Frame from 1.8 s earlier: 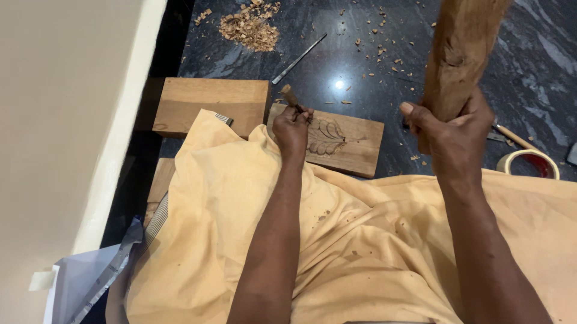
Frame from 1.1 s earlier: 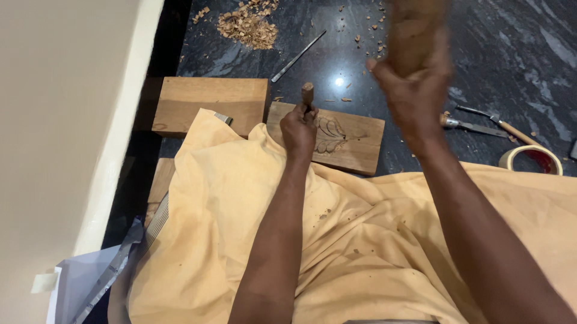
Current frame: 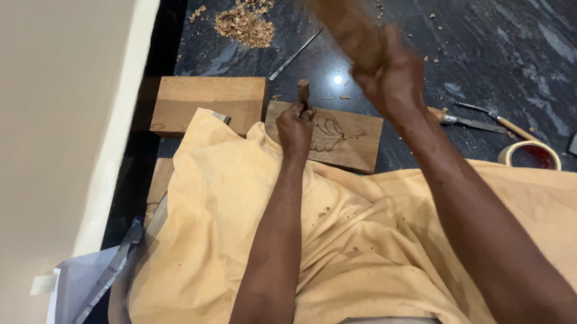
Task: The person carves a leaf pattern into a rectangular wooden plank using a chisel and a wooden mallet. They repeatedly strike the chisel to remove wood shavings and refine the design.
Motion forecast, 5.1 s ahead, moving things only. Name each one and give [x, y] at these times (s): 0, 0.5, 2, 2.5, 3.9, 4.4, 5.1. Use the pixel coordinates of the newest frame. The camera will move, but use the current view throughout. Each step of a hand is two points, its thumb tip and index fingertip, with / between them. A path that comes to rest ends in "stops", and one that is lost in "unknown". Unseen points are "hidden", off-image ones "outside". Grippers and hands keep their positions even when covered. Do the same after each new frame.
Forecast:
wooden block mallet: [353, 31] [379, 42] [402, 22] [375, 36] [382, 47] [387, 42] [378, 55]
right hand: [352, 71]/[365, 46] [374, 88]/[403, 61] [359, 60]/[399, 13] [365, 80]/[399, 53] [369, 93]/[396, 65] [368, 87]/[394, 59] [373, 107]/[397, 84]

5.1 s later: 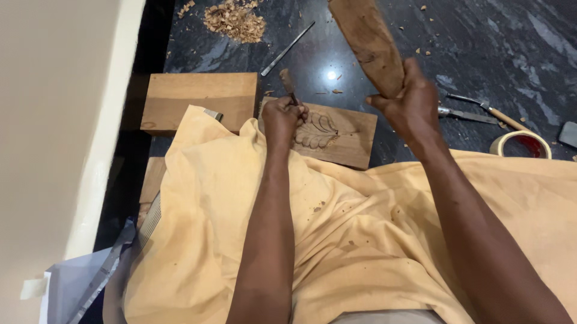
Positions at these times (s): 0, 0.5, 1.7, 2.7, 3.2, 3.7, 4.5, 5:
wooden block mallet: [371, 47] [383, 38] [386, 44] [383, 41] [388, 39] [400, 44] [387, 41] [329, 70]
small carving chisel with brown handle: [292, 93] [310, 95] [300, 93] [301, 94] [298, 96] [298, 98] [298, 96] [313, 105]
right hand: [367, 100]/[391, 76] [360, 78]/[388, 53] [372, 95]/[399, 67] [373, 92]/[399, 61] [372, 85]/[398, 51] [380, 91]/[406, 63] [381, 88]/[408, 57] [371, 84]/[372, 73]

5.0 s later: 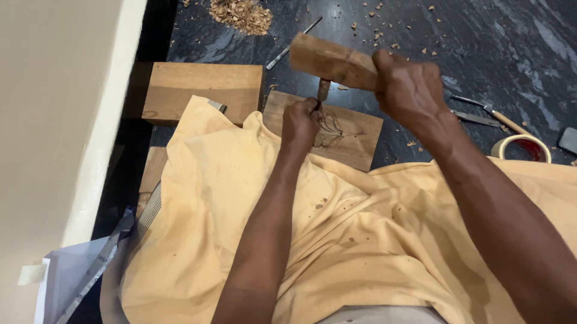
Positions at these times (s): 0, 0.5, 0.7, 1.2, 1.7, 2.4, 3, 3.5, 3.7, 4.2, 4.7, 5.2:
wooden block mallet: [341, 65] [402, 40] [400, 40] [390, 35] [394, 44] [372, 42] [405, 36] [385, 41] [351, 75] [371, 113] stops
small carving chisel with brown handle: [321, 100] [311, 94] [311, 94] [319, 98] [302, 93] [321, 95] [318, 96] [319, 99] [331, 105] [267, 89] [291, 79] [303, 85]
left hand: [313, 110]/[321, 108] [309, 107]/[316, 107] [310, 108]/[316, 108] [314, 109]/[319, 107] [307, 107]/[313, 106] [319, 109]/[325, 109] [317, 109]/[323, 109] [320, 110]/[325, 110] [326, 114]/[330, 113] [281, 89]/[282, 88] [300, 90]/[301, 88] [308, 97]/[311, 94]
right hand: [383, 82]/[385, 70] [394, 88]/[422, 61] [392, 88]/[419, 61] [374, 75]/[405, 43] [395, 96]/[421, 64] [405, 56]/[402, 60] [398, 86]/[427, 59] [389, 84]/[416, 55] [396, 84]/[398, 79] [365, 152]/[388, 131] stops

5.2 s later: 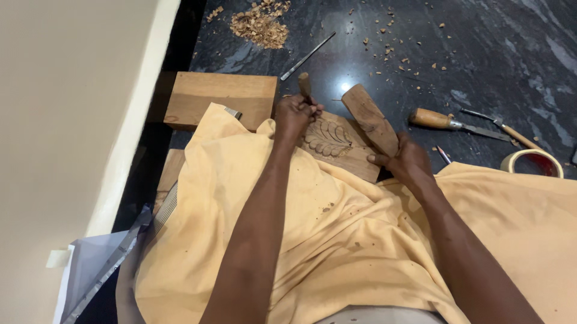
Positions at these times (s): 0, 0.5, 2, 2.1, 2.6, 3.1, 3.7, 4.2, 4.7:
wooden block mallet: [372, 123] [373, 122] [401, 78] [400, 78] [376, 86] [403, 68] [393, 76] [378, 60] [395, 73]
small carving chisel with brown handle: [307, 95] [310, 98] [316, 97] [317, 98] [326, 103] [314, 98] [304, 94] [325, 106] [309, 96]
left hand: [313, 107]/[315, 103] [314, 110]/[318, 105] [315, 108]/[320, 107] [315, 108]/[321, 108] [315, 108]/[323, 108] [312, 109]/[318, 109] [308, 106]/[312, 106] [313, 115]/[322, 116] [309, 109]/[315, 109]
right hand: [369, 160]/[390, 140] [369, 161]/[391, 140] [386, 123]/[414, 108] [384, 123]/[413, 107] [375, 127]/[400, 108] [383, 114]/[412, 96] [378, 122]/[404, 100] [372, 108]/[389, 84] [381, 121]/[406, 101]

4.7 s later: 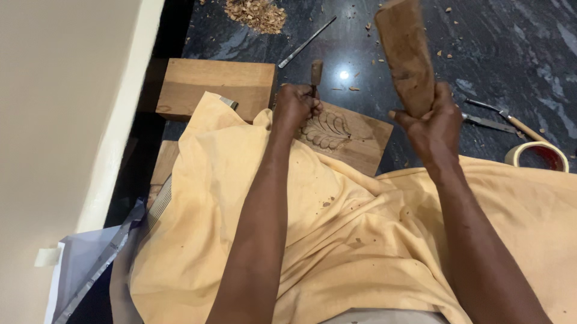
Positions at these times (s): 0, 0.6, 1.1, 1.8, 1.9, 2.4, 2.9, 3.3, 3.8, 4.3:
wooden block mallet: [408, 63] [398, 61] [415, 44] [411, 53] [414, 45] [399, 34] [421, 28] [396, 29] [411, 27] [378, 41]
small carving chisel with brown handle: [315, 86] [316, 85] [319, 88] [311, 87] [314, 88] [310, 89] [319, 93] [312, 91] [311, 90] [327, 97]
right hand: [391, 114]/[418, 93] [387, 111]/[414, 90] [386, 94]/[417, 67] [391, 103]/[420, 81] [390, 93]/[422, 68] [391, 84]/[418, 54] [380, 68]/[414, 36] [390, 81]/[417, 54] [390, 71]/[423, 43] [378, 102]/[399, 68]

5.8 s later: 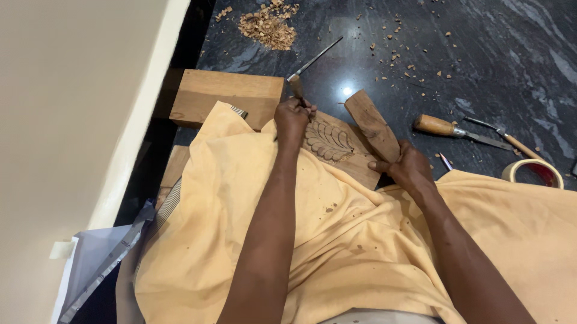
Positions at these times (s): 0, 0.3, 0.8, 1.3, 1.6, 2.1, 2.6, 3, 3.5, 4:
wooden block mallet: [374, 129] [375, 128] [374, 128] [380, 125] [418, 65] [403, 86] [369, 74] [401, 78] [420, 53] [387, 66]
small carving chisel with brown handle: [300, 95] [303, 96] [306, 97] [310, 99] [327, 105] [309, 94] [326, 101] [304, 92] [316, 98] [300, 94]
left hand: [305, 109]/[310, 106] [309, 108]/[314, 103] [310, 107]/[316, 107] [314, 107]/[320, 106] [321, 110]/[328, 109] [312, 105]/[316, 105] [318, 108]/[324, 106] [310, 106]/[314, 105] [314, 109]/[319, 107] [307, 107]/[311, 106]
right hand: [369, 167]/[391, 147] [370, 167]/[390, 147] [370, 167]/[390, 148] [372, 163]/[396, 140] [382, 110]/[414, 96] [390, 130]/[421, 115] [372, 113]/[392, 90] [385, 126]/[411, 108] [378, 88]/[419, 57] [375, 114]/[400, 92]

